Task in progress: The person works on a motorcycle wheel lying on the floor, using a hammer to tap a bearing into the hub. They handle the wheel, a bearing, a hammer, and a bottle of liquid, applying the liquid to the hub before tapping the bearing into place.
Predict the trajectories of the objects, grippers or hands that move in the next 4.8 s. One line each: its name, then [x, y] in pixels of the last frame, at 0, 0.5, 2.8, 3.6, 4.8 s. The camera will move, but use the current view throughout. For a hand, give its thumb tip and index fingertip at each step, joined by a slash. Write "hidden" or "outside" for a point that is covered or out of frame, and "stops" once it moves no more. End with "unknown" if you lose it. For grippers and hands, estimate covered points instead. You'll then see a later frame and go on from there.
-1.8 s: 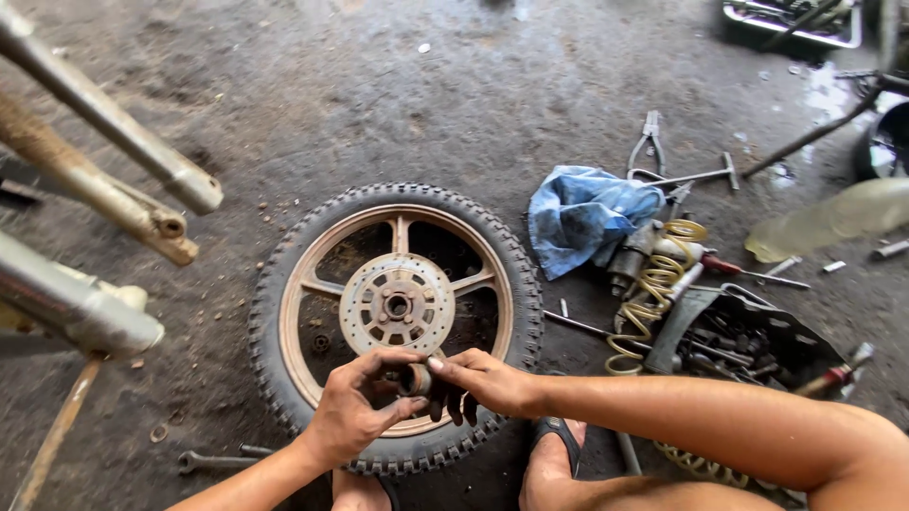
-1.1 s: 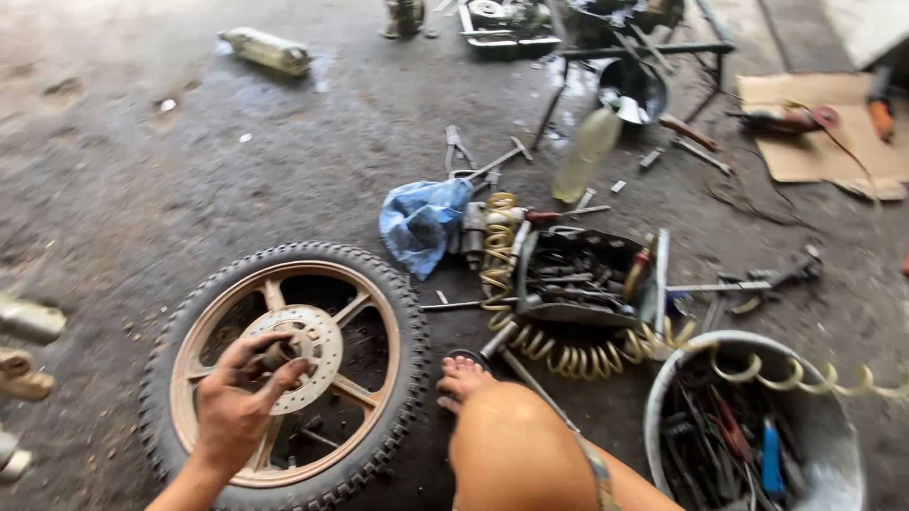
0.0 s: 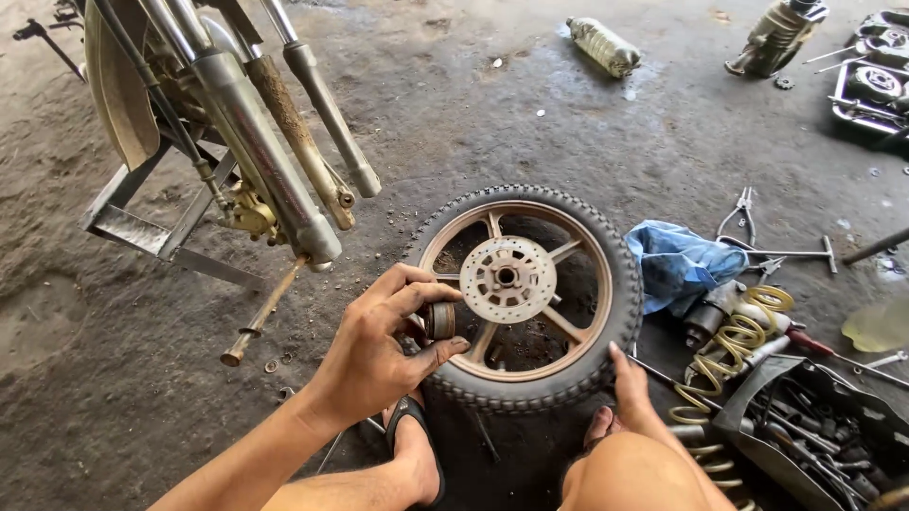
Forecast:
small cylindrical metal bearing: [439, 321] [461, 315] [541, 287] [515, 282] [468, 302]
left hand: [461, 347]/[458, 296] [483, 346]/[482, 295] [538, 298]/[557, 269] [524, 308]/[523, 260] [476, 326]/[470, 287]
right hand: [614, 345]/[611, 347] [592, 382]/[612, 367] outside [611, 382]/[599, 353] [523, 415]/[501, 354]

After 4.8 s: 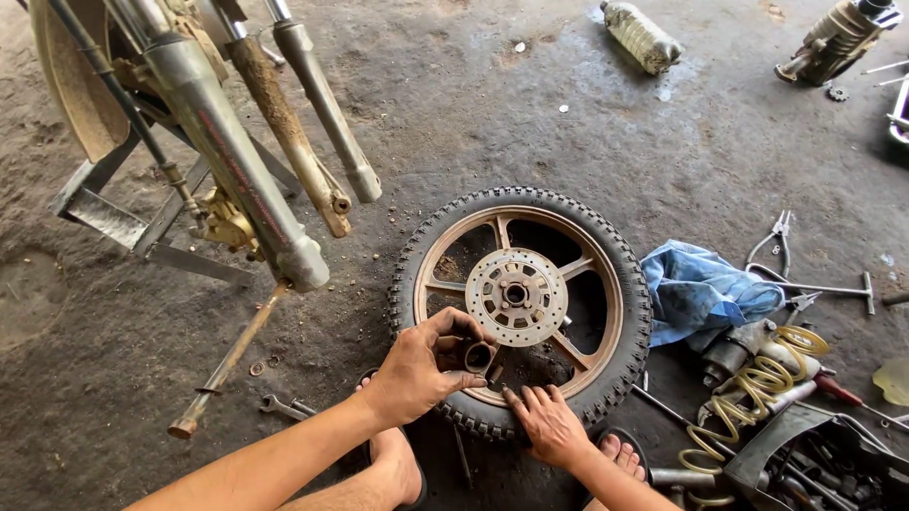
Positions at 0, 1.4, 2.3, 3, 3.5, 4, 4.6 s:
motorcycle wheel with knobby tire: [518, 309] [686, 240] [539, 322] [502, 333] [506, 325] stops
small cylindrical metal bearing: [479, 356] [430, 309] [463, 280] [501, 313] stops
left hand: [486, 385]/[481, 339] [453, 336]/[454, 283] [496, 314]/[479, 247] [511, 333]/[509, 292] [498, 320]/[503, 296] [503, 325]/[509, 301] [498, 324]/[508, 304]
right hand: [528, 451]/[508, 384] [782, 258]/[756, 255] [704, 331]/[641, 301] [621, 411]/[612, 427] [641, 437]/[653, 422] [621, 429]/[632, 415] [621, 427]/[631, 415]

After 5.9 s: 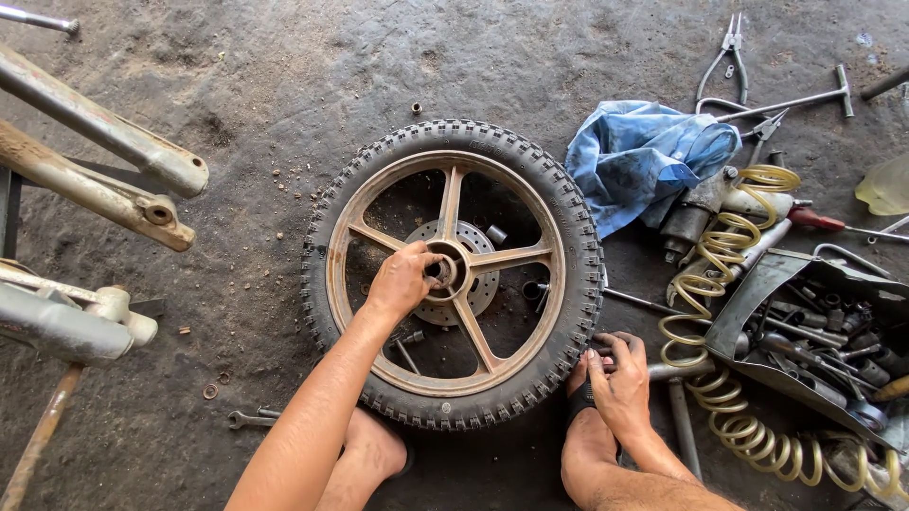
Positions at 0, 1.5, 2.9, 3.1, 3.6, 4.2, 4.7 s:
small cylindrical metal bearing: [440, 270] [499, 287] [548, 322] [548, 320] [529, 311] [437, 276] [438, 275]
left hand: [435, 285]/[439, 257] [497, 306]/[487, 273] [555, 348]/[520, 275] [549, 342]/[533, 278] [528, 332]/[529, 289] [441, 287]/[431, 263] [439, 288]/[433, 262]
right hand: [590, 352]/[597, 337] [594, 336]/[598, 320] [578, 328]/[556, 324] [572, 330]/[555, 321] [549, 333]/[547, 312] [550, 335]/[552, 323] [547, 335]/[549, 324]

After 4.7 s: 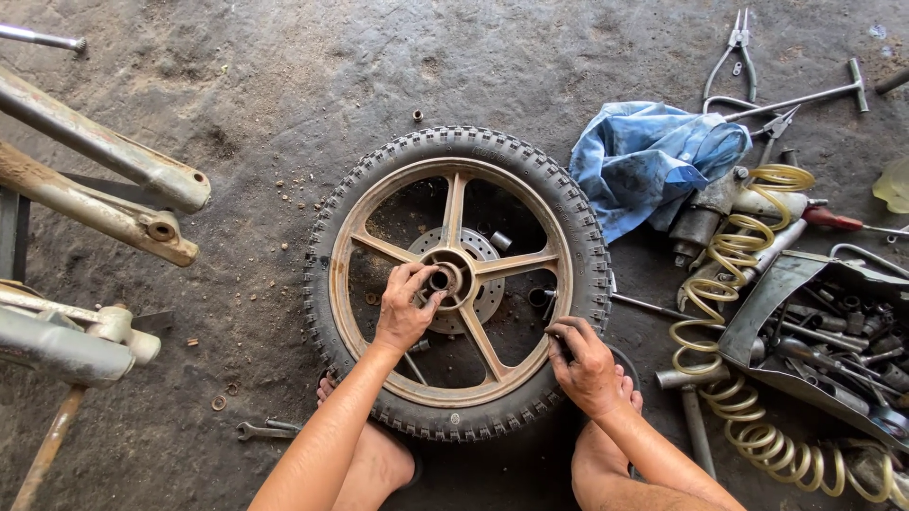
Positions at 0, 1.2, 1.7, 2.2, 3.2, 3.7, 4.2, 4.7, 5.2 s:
small cylindrical metal bearing: [439, 280] [447, 274] [440, 276] [430, 281] [434, 279] [435, 276] [452, 252] [451, 248] [431, 241]
steel hammer: [693, 417] [693, 417] [693, 417] [674, 414] [645, 283] [607, 305] stops
plastic bottle of yellowish liquid with nozzle: [893, 185] [893, 185] [893, 185] [893, 185] [893, 185] outside [898, 165] [746, 261] [586, 336]
left hand: [440, 293]/[434, 267] [442, 287]/[439, 267] [444, 289]/[433, 261] [438, 294]/[421, 272] [442, 291]/[434, 283] [424, 254]/[426, 243] [460, 265]/[457, 260] [461, 258]/[448, 250] [445, 252]/[422, 232]

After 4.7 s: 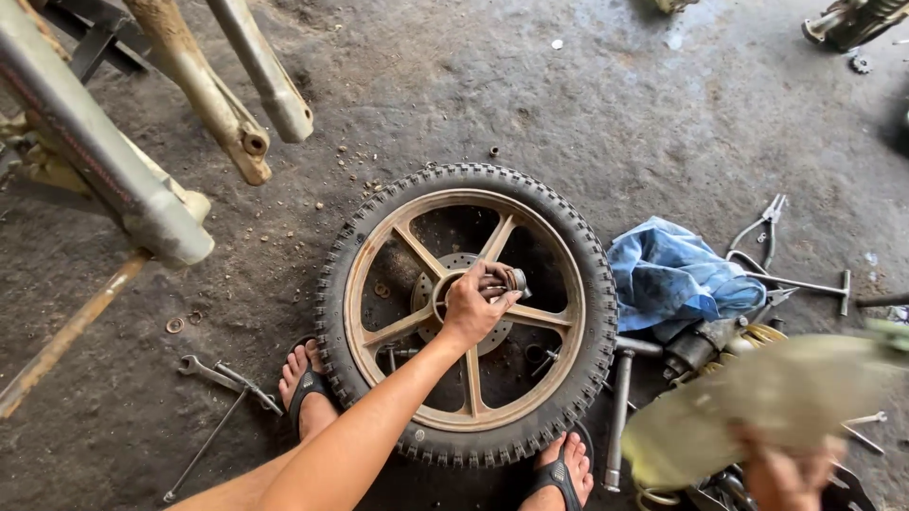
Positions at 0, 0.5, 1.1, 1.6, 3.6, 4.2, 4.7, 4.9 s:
small cylindrical metal bearing: [511, 281] [502, 268] [503, 268] [502, 265] [470, 298] [475, 301] [470, 303] [467, 304]
steel hammer: [621, 405] [621, 405] [621, 405] [621, 405] [621, 405] [637, 388] [660, 390] [574, 358]
plastic bottle of yellowish liquid with nozzle: [753, 407] [593, 412] [586, 408] [587, 408] [846, 348] stops
left hand: [517, 295]/[508, 282] [509, 283]/[498, 256] [509, 280]/[499, 257] [500, 263]/[503, 254] [465, 311]/[470, 282] [469, 317]/[472, 294] stops
right hand: [635, 458]/[651, 422] [587, 458]/[616, 394] [578, 456]/[608, 396] [583, 460]/[611, 395] [867, 374]/[902, 368] [613, 426]/[645, 412] [639, 428]/[654, 425] [573, 410]/[581, 386]

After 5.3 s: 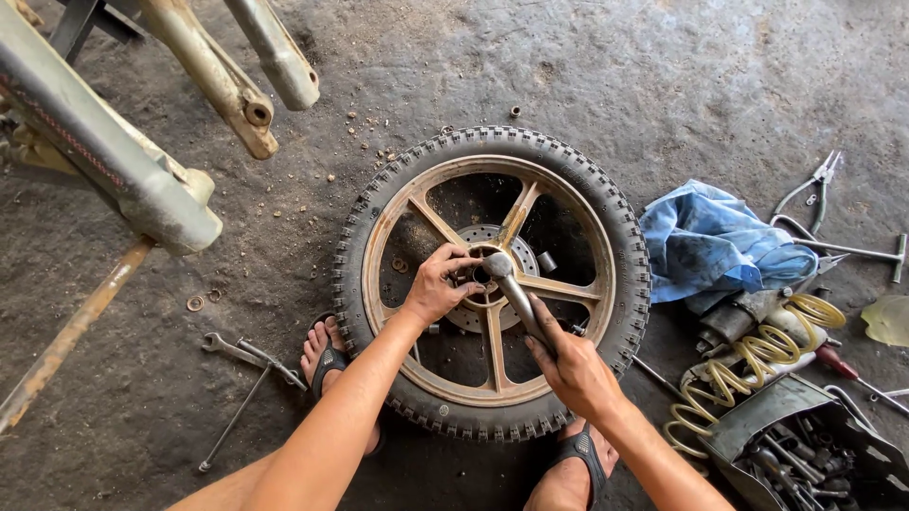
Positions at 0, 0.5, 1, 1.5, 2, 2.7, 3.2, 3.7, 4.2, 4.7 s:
steel hammer: [521, 302] [514, 292] [517, 293] [506, 302] [490, 311] [503, 303] [490, 309] [507, 303] [484, 298] [500, 303]
left hand: [482, 290]/[480, 261] [479, 289]/[479, 261] [478, 290]/[478, 262] [480, 301]/[478, 261] [478, 294]/[473, 252] [477, 297]/[475, 252] [478, 296]/[475, 253] [475, 296]/[473, 253] [475, 293]/[470, 251] [474, 300]/[467, 243]
right hand: [529, 344]/[534, 291] [527, 336]/[532, 283] [530, 334]/[536, 283] [524, 347]/[527, 292] [517, 354]/[517, 302] [528, 344]/[529, 292] [515, 349]/[515, 299] [531, 348]/[535, 296] [513, 343]/[513, 288] [529, 343]/[530, 291]

